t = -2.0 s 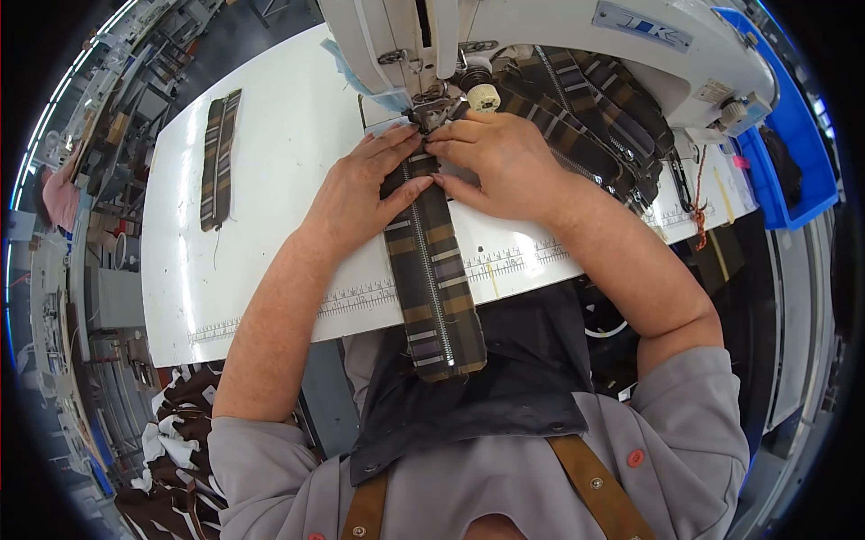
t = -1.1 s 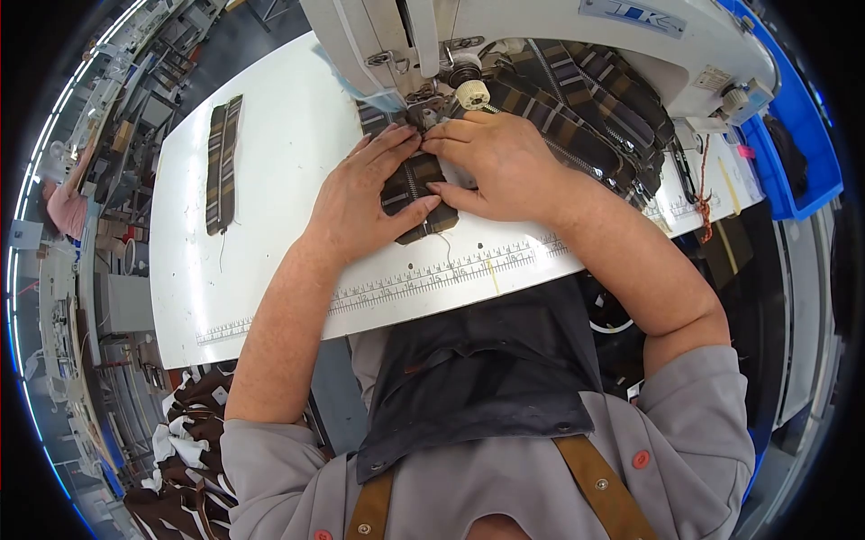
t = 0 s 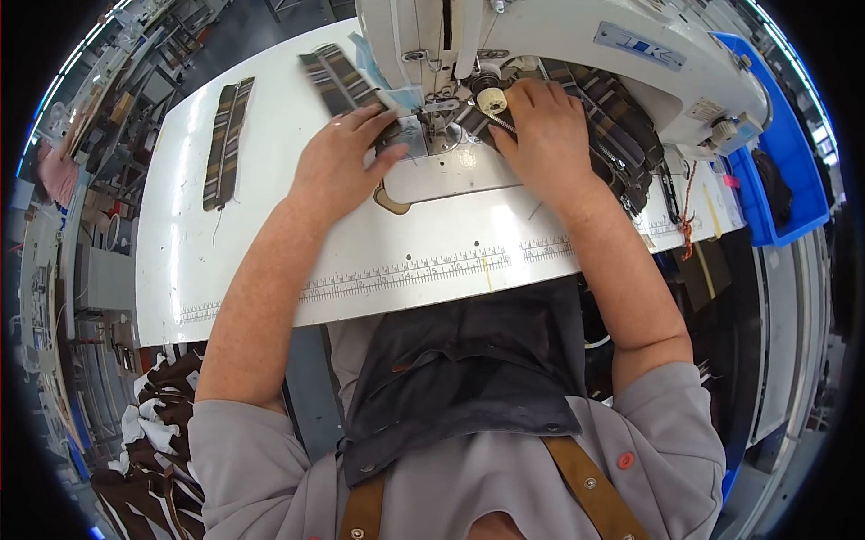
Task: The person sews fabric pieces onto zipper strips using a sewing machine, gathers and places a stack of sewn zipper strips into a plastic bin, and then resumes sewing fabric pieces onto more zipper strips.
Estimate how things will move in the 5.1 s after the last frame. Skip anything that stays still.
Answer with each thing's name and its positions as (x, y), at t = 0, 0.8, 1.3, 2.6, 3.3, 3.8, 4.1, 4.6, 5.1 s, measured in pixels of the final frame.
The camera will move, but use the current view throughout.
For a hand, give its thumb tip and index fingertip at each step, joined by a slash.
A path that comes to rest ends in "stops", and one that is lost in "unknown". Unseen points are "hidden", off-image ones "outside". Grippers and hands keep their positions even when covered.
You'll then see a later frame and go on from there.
plaid fabric zipper strip: (354, 97) (241, 127) (238, 137) stops
plaid fabric zipper strip: (534, 135) (546, 161) (531, 235) (423, 235) (417, 181) (410, 150) (403, 125) (356, 103) (412, 256)
left hand: (391, 146)/(386, 123) (251, 186)/(238, 168) (354, 164)/(372, 162) (427, 186)/(424, 144) (424, 185)/(424, 144) (424, 181)/(421, 150) (418, 165)/(418, 139) (396, 131)/(409, 119) (416, 164)/(412, 144)
right hand: (499, 125)/(506, 101) (514, 134)/(538, 117) (531, 209)/(561, 217) (445, 192)/(448, 147) (445, 192)/(446, 148) (446, 190)/(444, 147) (446, 189)/(446, 147) (446, 185)/(446, 149) (454, 186)/(449, 162)

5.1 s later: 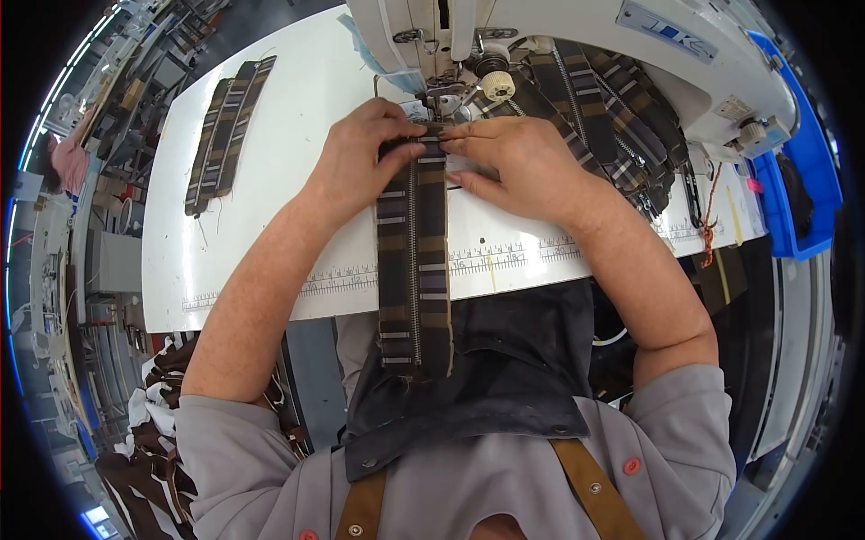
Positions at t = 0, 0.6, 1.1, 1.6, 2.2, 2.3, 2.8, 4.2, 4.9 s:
plaid fabric zipper strip: (412, 251) (420, 242) (428, 208) (416, 155) (402, 101) (401, 98) (373, 78) (244, 120) (244, 120)
plaid fabric zipper strip: hidden hidden hidden hidden hidden hidden (551, 163) (420, 245) (423, 235)
left hand: (419, 153)/(415, 132) (430, 162)/(422, 125) (438, 171)/(428, 125) (435, 169)/(429, 130) (428, 163)/(424, 128) (424, 154)/(422, 123) (389, 123)/(402, 102) (419, 175)/(427, 142) (429, 170)/(430, 129)
right hand: (459, 178)/(454, 151) (454, 172)/(452, 139) (448, 183)/(452, 138) (448, 181)/(451, 137) (450, 178)/(451, 136) (449, 178)/(452, 136) (502, 119)/(517, 86) (447, 192)/(455, 145) (448, 184)/(453, 137)

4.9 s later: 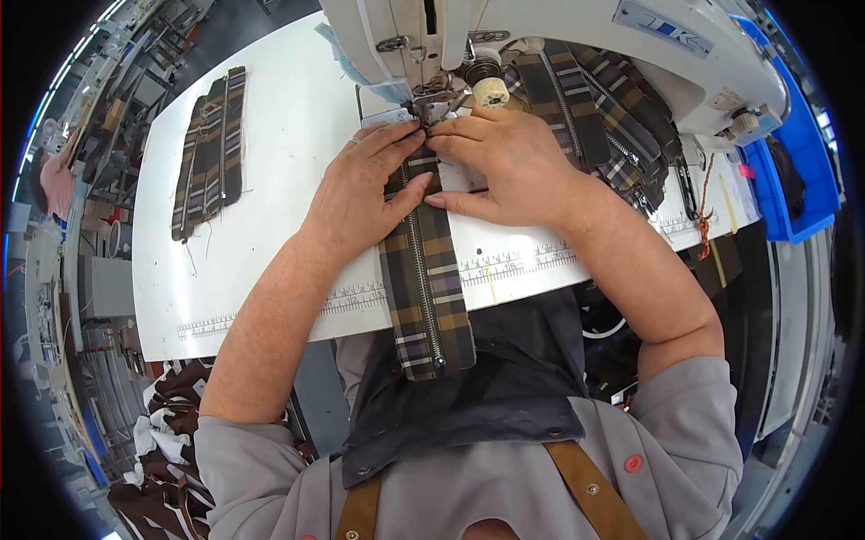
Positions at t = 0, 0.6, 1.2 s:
plaid fabric zipper strip: (418, 248) (411, 189) (395, 140)

